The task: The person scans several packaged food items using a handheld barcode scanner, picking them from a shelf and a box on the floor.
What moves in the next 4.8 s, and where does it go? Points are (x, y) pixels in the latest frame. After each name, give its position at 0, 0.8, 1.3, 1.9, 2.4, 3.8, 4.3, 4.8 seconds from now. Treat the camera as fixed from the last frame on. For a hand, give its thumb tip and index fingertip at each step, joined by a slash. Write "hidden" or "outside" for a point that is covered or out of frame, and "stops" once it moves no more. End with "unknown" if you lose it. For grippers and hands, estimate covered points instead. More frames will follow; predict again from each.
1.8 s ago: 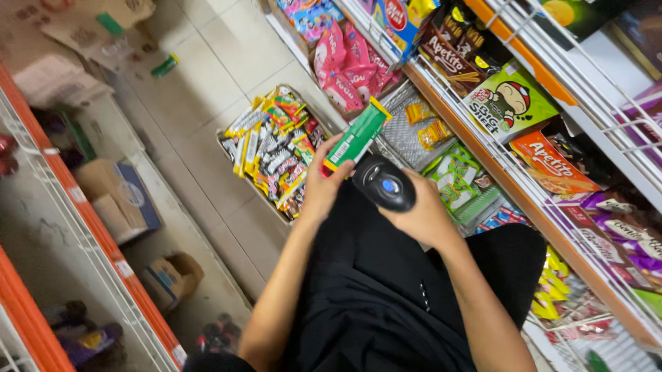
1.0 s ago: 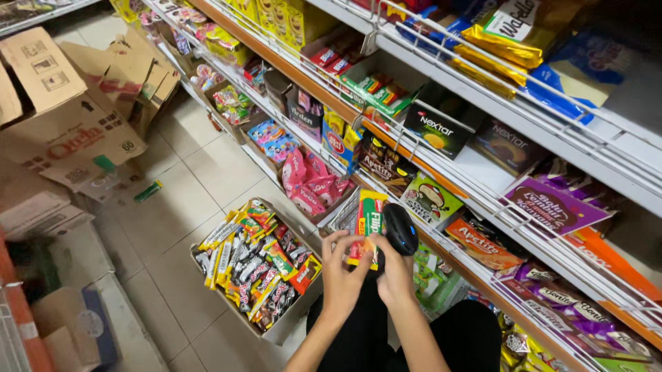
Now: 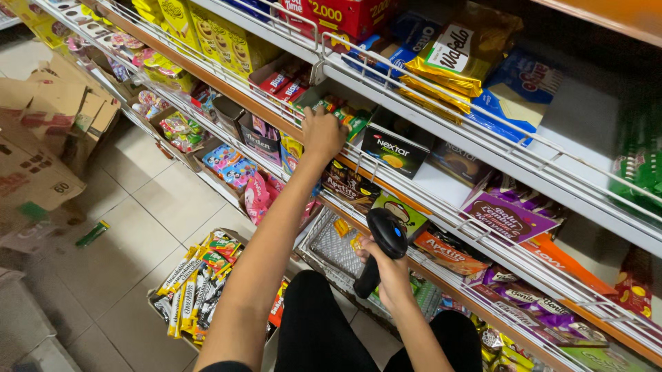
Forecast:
black handheld barcode scanner: (384, 238) (297, 281) (290, 275) (274, 282) (240, 287) (370, 254) (369, 252) (342, 241)
green and yellow Filipo snack packet: (250, 276) (250, 276) (250, 276) (235, 285) (157, 327) (337, 124) (345, 121) (342, 113)
left hand: (344, 125)/(338, 124) (280, 311)/(270, 304) (280, 288)/(272, 278) (257, 296)/(248, 292) (175, 318)/(196, 302) (336, 129)/(331, 109) (346, 133)/(344, 117) (347, 125)/(343, 116)
right hand: (365, 241)/(369, 238) (285, 281)/(286, 285) (278, 281)/(281, 280) (262, 290)/(265, 287) (227, 302)/(230, 296) (353, 268)/(355, 260) (354, 266)/(355, 258) (326, 257)/(330, 252)

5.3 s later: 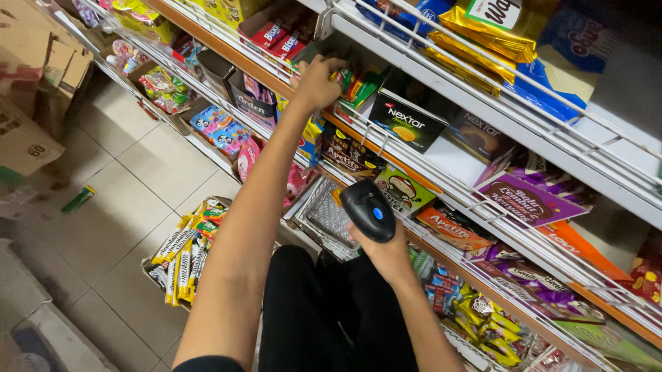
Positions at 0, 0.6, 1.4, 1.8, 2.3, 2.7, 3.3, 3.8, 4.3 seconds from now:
black handheld barcode scanner: (367, 211) (396, 195) (364, 200) (291, 223) (258, 224) (253, 222) (248, 226) (248, 233) (306, 246)
green and yellow Filipo snack packet: (206, 231) (206, 231) (206, 231) (206, 231) (206, 231) (189, 214) (188, 241) (187, 324) (239, 364)
left hand: (334, 91)/(347, 65) (328, 87)/(331, 73) (334, 118)/(331, 98) (264, 263)/(259, 257) (222, 233)/(211, 227) (226, 215)/(206, 217) (214, 252)/(210, 247) (224, 308)/(226, 298) (239, 311)/(258, 306)
right hand: (350, 227)/(353, 221) (374, 208)/(376, 202) (344, 216)/(347, 205) (275, 232)/(279, 226) (244, 236)/(249, 232) (239, 233)/(243, 230) (235, 238)/(239, 233) (240, 254)/(244, 244) (295, 275)/(297, 258)

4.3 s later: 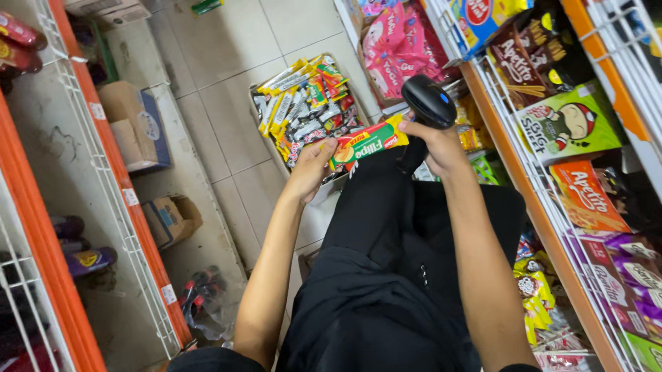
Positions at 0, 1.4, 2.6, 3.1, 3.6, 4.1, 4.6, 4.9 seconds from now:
black handheld barcode scanner: (427, 104) (452, 167) (600, 101) (597, 95) (503, 94) (360, 93) (361, 97) (369, 95)
green and yellow Filipo snack packet: (369, 143) (391, 147) outside outside hidden hidden hidden hidden
green and yellow Filipo snack packet: (331, 80) (331, 80) (331, 80) (331, 80) (331, 80) (331, 80) (331, 80) (312, 75)
left hand: (333, 141)/(347, 148) (390, 149)/(410, 124) outside outside unknown
right hand: (401, 129)/(411, 114) (462, 192)/(462, 159) (558, 103)/(563, 96) (557, 94)/(564, 83) (463, 103)/(473, 88) (344, 102)/(349, 97) (342, 107)/(347, 104) (350, 102)/(354, 99)

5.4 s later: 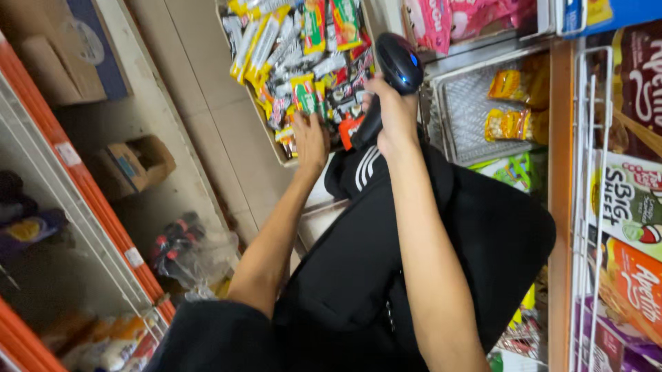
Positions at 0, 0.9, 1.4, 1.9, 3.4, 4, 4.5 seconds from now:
black handheld barcode scanner: (396, 68) (340, 199) (524, 227) outside (505, 126) (384, 108) (380, 102)
green and yellow Filipo snack packet: (305, 97) (271, 138) (518, 315) outside outside hidden hidden
green and yellow Filipo snack packet: (313, 26) (313, 26) (313, 26) (313, 26) (313, 26) (313, 26) (321, 63)
left hand: (325, 129)/(317, 118) (269, 129)/(254, 108) (439, 263)/(476, 239) outside outside (312, 135)/(309, 127) (332, 85)/(318, 72)
right hand: (371, 83)/(377, 76) (328, 225)/(340, 189) (479, 227)/(487, 204) outside (474, 123)/(480, 113) (371, 126)/(381, 120) (366, 120)/(379, 108)

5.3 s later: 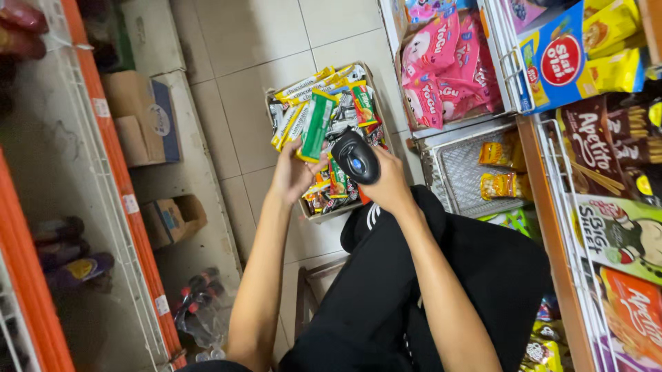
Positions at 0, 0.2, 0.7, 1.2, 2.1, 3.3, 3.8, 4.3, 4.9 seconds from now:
black handheld barcode scanner: (355, 158) (361, 188) (404, 258) (436, 262) (574, 259) (649, 235) (630, 215) (441, 186) (384, 170)
green and yellow Filipo snack packet: (317, 126) (320, 158) (348, 202) (373, 216) (623, 135) (629, 31) outside hidden hidden
left hand: (298, 138)/(315, 137) (303, 171)/(324, 166) (325, 209)/(349, 208) (349, 226)/(368, 209) (588, 175)/(598, 136) (634, 87)/(638, 63) (661, 117)/outside (375, 176)/(378, 169) (345, 175)/(339, 160)
right hand: (357, 172)/(359, 151) (369, 205)/(367, 181) (407, 276)/(410, 258) (423, 274)/(436, 254) (544, 268)/(566, 255) (606, 245)/(636, 229) (591, 228)/(613, 215) (415, 197)/(419, 192) (364, 177)/(370, 171)

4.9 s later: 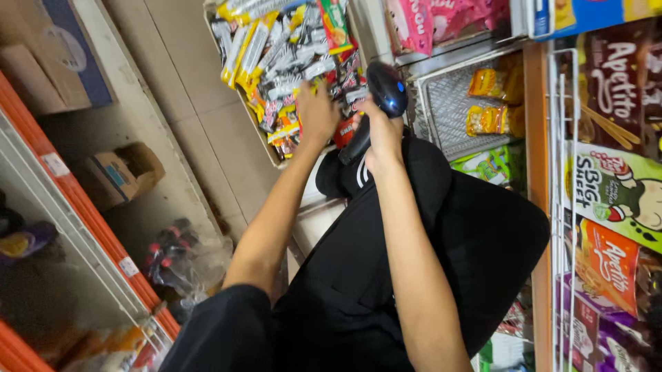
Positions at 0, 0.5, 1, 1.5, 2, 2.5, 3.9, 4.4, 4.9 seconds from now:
black handheld barcode scanner: (384, 93) (393, 94) (378, 91) (350, 131) (387, 241) (598, 258) (587, 236) (522, 181) (411, 161)
green and yellow Filipo snack packet: (334, 23) (335, 17) (323, 31) (271, 141) (363, 231) outside hidden hidden hidden
left hand: (333, 105)/(324, 84) (353, 56)/(352, 39) (313, 54)/(306, 38) (265, 145)/(242, 118) (339, 188)/(331, 163) (516, 312)/(549, 296) unknown
right hand: (358, 103)/(365, 95) (366, 100)/(374, 93) (355, 99)/(361, 93) (330, 152)/(332, 141) (369, 261)/(385, 233) (553, 248)/(574, 236) (545, 229)/(553, 226) (479, 186)/(483, 181) (379, 163)/(383, 162)

